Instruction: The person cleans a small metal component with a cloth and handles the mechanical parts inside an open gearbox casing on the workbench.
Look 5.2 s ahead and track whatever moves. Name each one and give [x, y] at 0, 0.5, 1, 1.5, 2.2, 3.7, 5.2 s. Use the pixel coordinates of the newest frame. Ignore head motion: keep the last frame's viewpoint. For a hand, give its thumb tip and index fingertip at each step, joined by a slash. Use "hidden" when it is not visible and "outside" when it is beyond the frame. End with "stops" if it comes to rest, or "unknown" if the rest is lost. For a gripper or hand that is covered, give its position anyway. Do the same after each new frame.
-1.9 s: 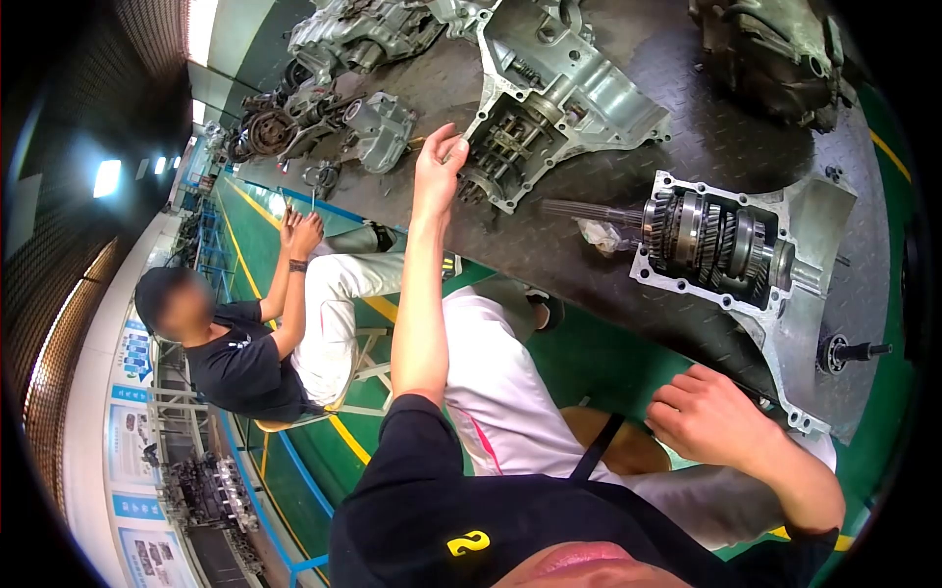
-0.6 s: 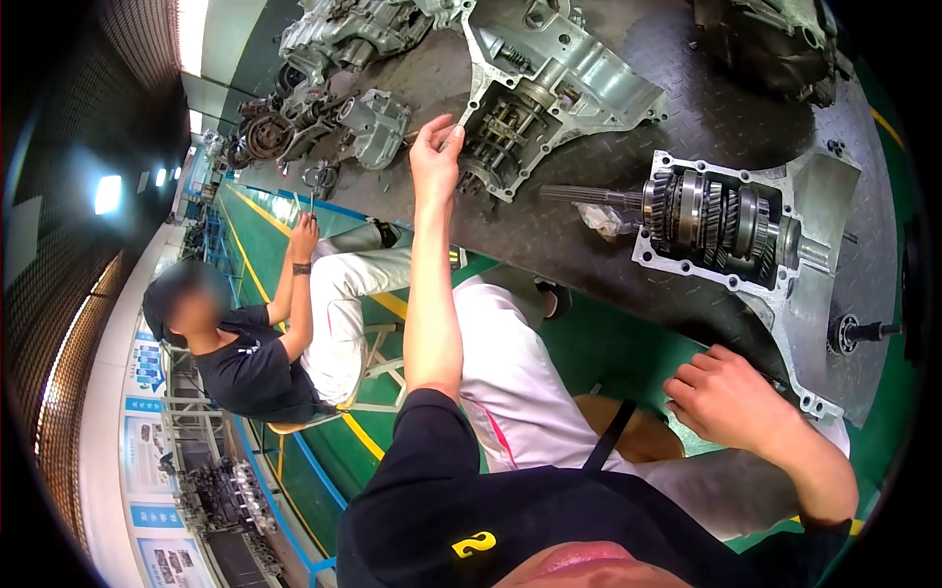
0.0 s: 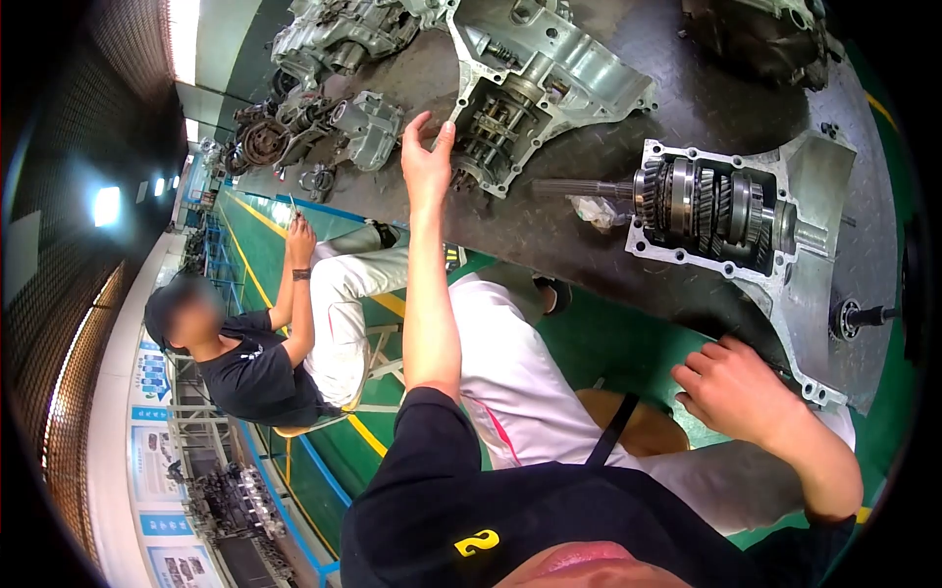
left hand: [453, 126]/[430, 116] [448, 126]/[429, 119] [450, 127]/[431, 116] [448, 127]/[432, 115] [451, 128]/[430, 115] [450, 130]/[432, 113] [411, 124]/[435, 116]
right hand: [687, 398]/[697, 386] [685, 401]/[694, 387] [686, 399]/[690, 382] [690, 398]/[694, 379] [688, 398]/[689, 377] [691, 390]/[693, 373] [681, 394]/[679, 368]

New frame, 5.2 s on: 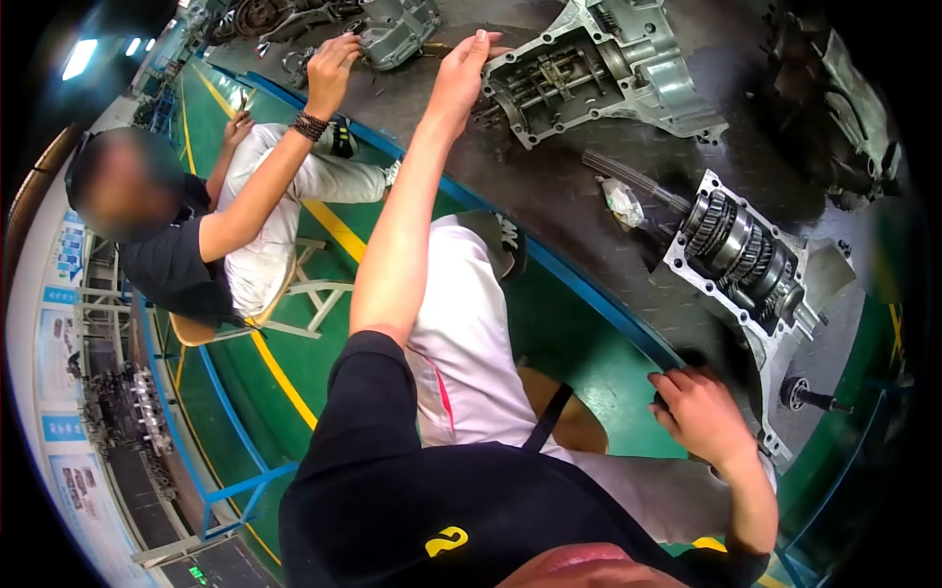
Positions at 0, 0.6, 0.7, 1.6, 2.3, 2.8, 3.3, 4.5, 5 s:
left hand: [481, 32]/[501, 37] [484, 37]/[498, 30] [482, 40]/[494, 31] [495, 51]/[488, 35] [491, 55]/[477, 28] [506, 54]/[493, 29] [506, 48]/[502, 42] [518, 72]/[521, 49] [498, 71]/[505, 59]
right hand: [658, 410]/[661, 386] [650, 415]/[659, 393] [645, 413]/[656, 390] [647, 415]/[658, 387] [636, 423]/[648, 395] [645, 419]/[658, 396] [681, 468]/[698, 447] unknown

